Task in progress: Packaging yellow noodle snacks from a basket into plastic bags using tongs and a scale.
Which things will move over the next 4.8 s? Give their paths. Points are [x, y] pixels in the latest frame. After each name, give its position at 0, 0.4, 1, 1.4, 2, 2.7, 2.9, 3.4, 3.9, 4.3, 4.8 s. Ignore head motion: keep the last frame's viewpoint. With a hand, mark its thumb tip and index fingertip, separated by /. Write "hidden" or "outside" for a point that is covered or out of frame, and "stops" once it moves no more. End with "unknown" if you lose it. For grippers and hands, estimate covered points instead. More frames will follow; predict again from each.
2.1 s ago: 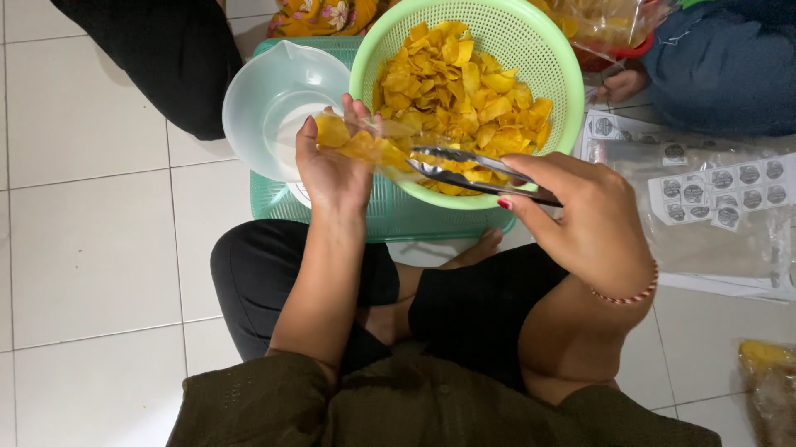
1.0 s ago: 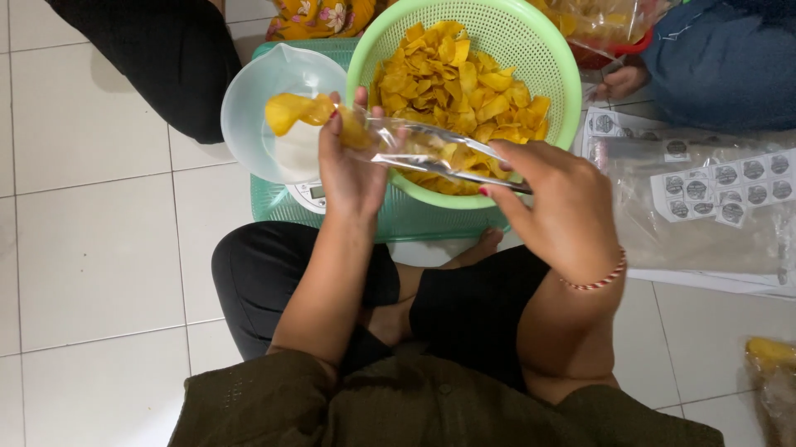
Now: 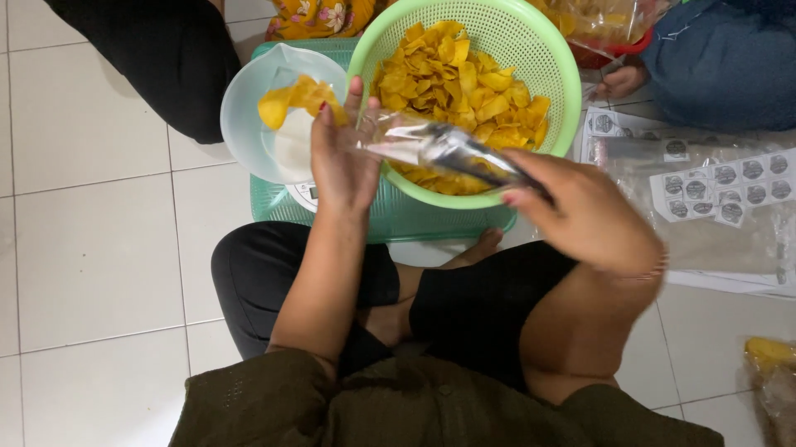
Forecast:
metal tongs: [479, 159] [478, 93] [453, 139] [490, 130] [560, 68] [465, 111] [461, 107] [468, 115] [545, 99] [505, 88] [521, 78]
clear plastic bag with yellow chips: [354, 127] [389, 136] [394, 154] [400, 149] [383, 159] [375, 191] [374, 188] [375, 190] [374, 190] [378, 192] [376, 169]
tongful of yellow chips: hidden hidden hidden hidden hidden hidden hidden hidden hidden [488, 73] [470, 35]
left hand: [326, 111]/[339, 101] [356, 112]/[376, 95] [349, 102]/[372, 88] [338, 102]/[349, 92] [301, 114]/[311, 112] [300, 134]/[310, 126] [302, 134]/[310, 124] [307, 135]/[315, 126] [304, 133]/[313, 123] [308, 135]/[316, 124] [304, 114]/[315, 104]
right hand: [511, 190]/[504, 143] [478, 176]/[490, 121] [470, 176]/[474, 183] [463, 207]/[479, 175] [545, 136]/[554, 123] [464, 135]/[499, 103] [459, 135]/[494, 111] [475, 132]/[482, 125] [549, 127]/[568, 107] [513, 118]/[528, 97] [543, 121]/[545, 90]

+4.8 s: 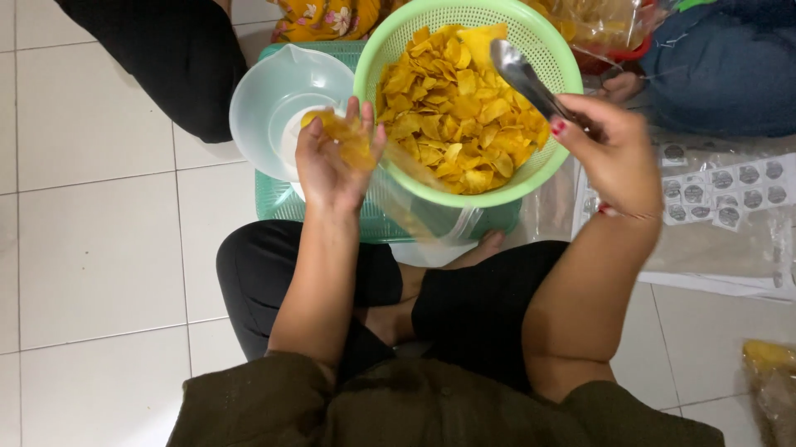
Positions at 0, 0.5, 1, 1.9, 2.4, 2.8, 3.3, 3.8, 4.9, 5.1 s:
metal tongs: [532, 87] [559, 187] [539, 185] [485, 169] [491, 181] [486, 176] [456, 158] [453, 164] [516, 152] [502, 162]
clear plastic bag with yellow chips: [386, 174] [403, 142] [407, 144] [408, 140] [390, 140] [402, 146] [386, 130] [378, 134] [373, 176] [374, 181]
tongful of yellow chips: [483, 45] [458, 168] [436, 173] [423, 148] [395, 137] [397, 144] [377, 125] [356, 120] [340, 141] [338, 148]
left hand: [316, 119]/[328, 109] [334, 93]/[345, 89] [340, 100]/[349, 91] [342, 108]/[351, 87] [308, 114]/[309, 90] [330, 116]/[322, 85] [350, 118]/[357, 78] [346, 115]/[349, 82] [315, 132]/[329, 122] [314, 139]/[330, 130]
right hand: [553, 129]/[556, 99] [583, 217]/[566, 172] [560, 230]/[550, 164] [516, 196]/[510, 151] [521, 209]/[521, 180] [514, 201]/[519, 177] [485, 190]/[504, 165] [480, 194]/[505, 170] [534, 174]/[538, 168] [519, 179]/[524, 168]

